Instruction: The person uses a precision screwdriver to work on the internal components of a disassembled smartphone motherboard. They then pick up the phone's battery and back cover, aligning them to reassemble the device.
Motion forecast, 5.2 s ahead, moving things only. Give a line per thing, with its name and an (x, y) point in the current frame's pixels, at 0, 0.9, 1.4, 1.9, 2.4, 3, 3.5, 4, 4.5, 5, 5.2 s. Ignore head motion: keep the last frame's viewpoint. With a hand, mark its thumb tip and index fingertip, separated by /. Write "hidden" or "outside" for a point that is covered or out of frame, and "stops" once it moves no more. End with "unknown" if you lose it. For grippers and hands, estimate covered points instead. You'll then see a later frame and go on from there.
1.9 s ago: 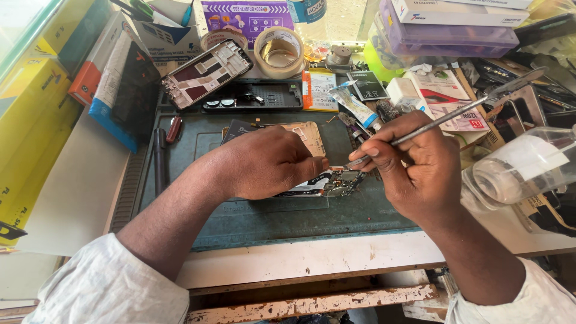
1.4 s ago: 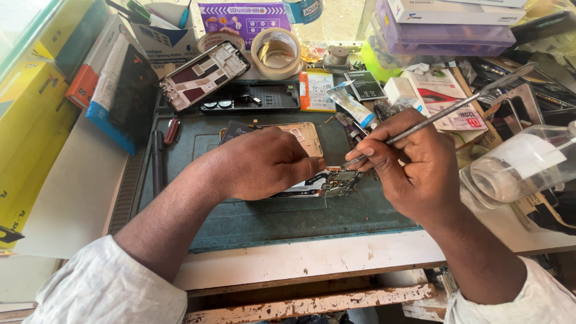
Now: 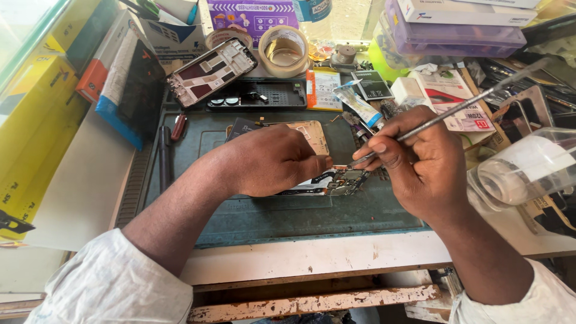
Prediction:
long metal spudger: (447, 113) (448, 113) (473, 100) (455, 111) (452, 111) (454, 118) (385, 115) (370, 159) (369, 162) (371, 169) (371, 169)
left hand: (329, 162)/(307, 176) (328, 161)/(305, 178) (330, 161)/(311, 175) (328, 163)/(316, 174) (332, 161)/(311, 175) (327, 162)/(305, 174) (325, 161)/(302, 176) (325, 158)/(306, 169) (328, 165)/(302, 182) (319, 163)/(309, 165) (324, 157)/(310, 164)
right hand: (378, 143)/(383, 136) (378, 144)/(383, 138) (402, 128)/(399, 121) (384, 141)/(386, 134) (378, 145)/(382, 137) (379, 146)/(382, 139) (375, 137)/(375, 101) (372, 177)/(356, 133) (370, 180)/(356, 139) (373, 152)/(356, 134) (368, 161)/(352, 148)

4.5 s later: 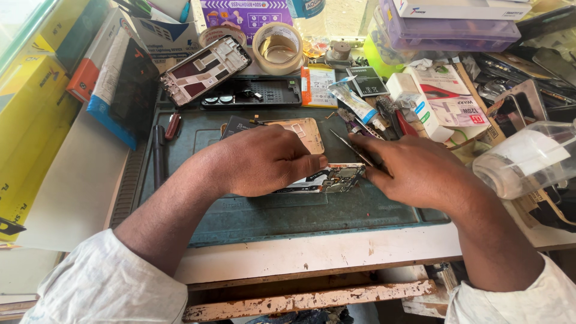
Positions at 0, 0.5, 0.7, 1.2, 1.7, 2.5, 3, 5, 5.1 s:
opened phone chassis with motherboard: (303, 183) (303, 181) (305, 181) (351, 168) (296, 173) (325, 175) (327, 167) (300, 178) (301, 178)
clear spray bottle: (529, 158) (529, 158) (529, 158) (529, 158) (529, 158) (529, 158) (529, 158) (529, 158) (563, 156)
left hand: (324, 162)/(298, 179) (315, 160)/(306, 162) (320, 154)/(306, 161) (341, 268)/(349, 245) (262, 317)/(288, 297) (287, 308)/(309, 285) (289, 297)/(305, 290) (314, 158)/(295, 163) (314, 157)/(295, 164)
right hand: (367, 176)/(352, 136) (370, 148)/(352, 131) (363, 158)/(347, 145) (344, 178)/(340, 162) (341, 176)/(335, 161) stops

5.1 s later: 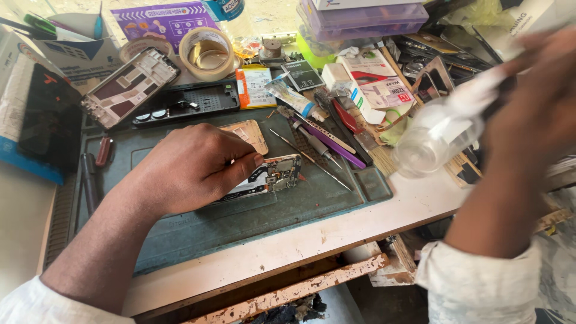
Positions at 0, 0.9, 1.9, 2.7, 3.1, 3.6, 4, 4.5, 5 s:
clear spray bottle: (447, 129) (425, 234) (448, 142) (454, 147) stops
black smartphone: (495, 126) (495, 126) (495, 126) (495, 126) (513, 133) (567, 150) hidden hidden hidden
left hand: (256, 161)/(240, 171) (258, 166)/(241, 172) (259, 165)/(244, 174) (259, 166)/(243, 176) (260, 168)/(248, 175) (263, 170)/(252, 175) (261, 172)/(253, 175) (258, 170)/(245, 177) (260, 172)/(246, 179)
right hand: (537, 45)/(537, 49) (420, 268)/(389, 192) (529, 139)/(530, 99) (527, 141)/(523, 138) (528, 148)/(531, 147) (545, 150)/(547, 144) (451, 208)/(451, 191) (375, 262)/(371, 247) (379, 258)/(374, 247)

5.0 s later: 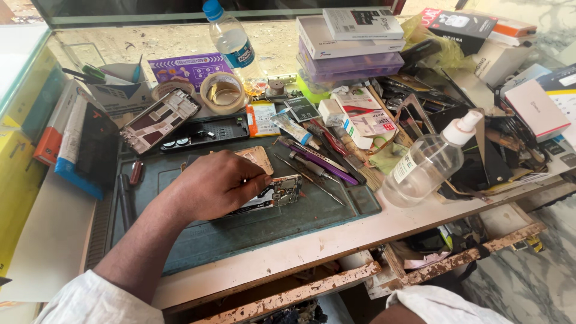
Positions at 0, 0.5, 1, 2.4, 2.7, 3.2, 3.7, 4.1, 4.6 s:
left hand: (264, 183)/(253, 190) (263, 182)/(252, 188) (265, 181)/(255, 187) (269, 176)/(245, 192) (265, 178)/(255, 190) (258, 188)/(265, 185) (257, 195)/(267, 187) (265, 185)/(261, 188) (259, 187)/(264, 188)
right hand: (368, 257)/(364, 249) (396, 228)/(390, 224) (369, 230)/(361, 228) (308, 189)/(314, 183) (297, 174)/(296, 168) (287, 183)/(286, 175) (281, 192)/(280, 179) (292, 158)/(294, 160) (309, 177)/(316, 167)

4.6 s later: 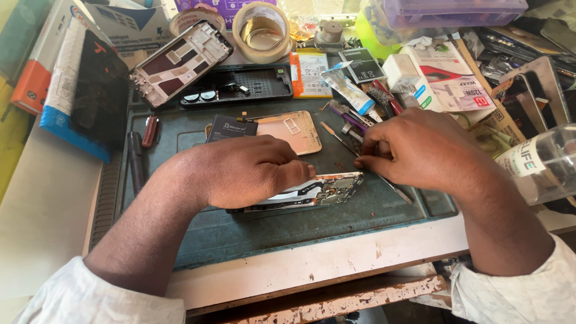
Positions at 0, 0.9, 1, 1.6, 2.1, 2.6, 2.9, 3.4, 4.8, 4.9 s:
silver precision screwdriver: (354, 135) (367, 144) (367, 145) (382, 107) (369, 127) (372, 127) (368, 133) (369, 133) (362, 141) (362, 143)
left hand: (303, 177)/(304, 175) (319, 168)/(302, 169) (317, 168)/(300, 169) (312, 169)/(301, 171) (316, 170)/(296, 177) (303, 179)/(307, 173) (308, 173)/(298, 179) (303, 182)/(312, 183) (312, 168)/(297, 186) (310, 169)/(300, 183)
right hand: (362, 166)/(371, 154) (367, 155)/(384, 144) (370, 157)/(385, 147) (364, 136)/(382, 61) (354, 157)/(384, 74) (353, 158)/(388, 79) (347, 161)/(382, 88) (348, 158)/(383, 87) (338, 172)/(379, 108) (338, 174)/(379, 112)

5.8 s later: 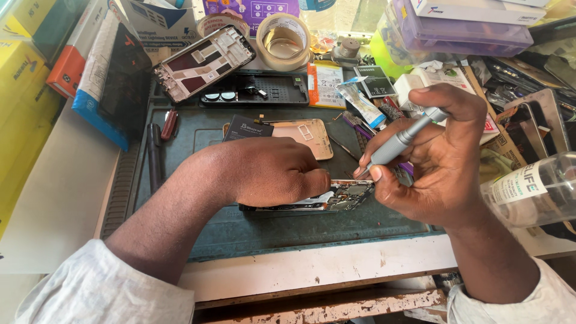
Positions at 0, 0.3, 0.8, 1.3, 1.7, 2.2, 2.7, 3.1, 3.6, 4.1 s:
silver precision screwdriver: (399, 143) (400, 144) (399, 144) (392, 145) (386, 148) (383, 150) (384, 147) (382, 151) (383, 147) (394, 152)
left hand: (329, 181)/(299, 196) (334, 180)/(298, 198) (330, 176)/(302, 189) (325, 180)/(317, 189) (320, 180)/(306, 193) (314, 187)/(316, 185) (314, 182)/(320, 181) (318, 185)/(322, 184) (318, 179)/(318, 184) (337, 172)/(320, 180)
right hand: (375, 165)/(423, 96) (377, 167)/(426, 98) (374, 166)/(420, 105) (370, 168)/(420, 104) (365, 173)/(413, 107) (363, 177)/(413, 107) (361, 173)/(412, 111) (360, 179)/(411, 117) (360, 173)/(414, 108) (372, 171)/(434, 101)

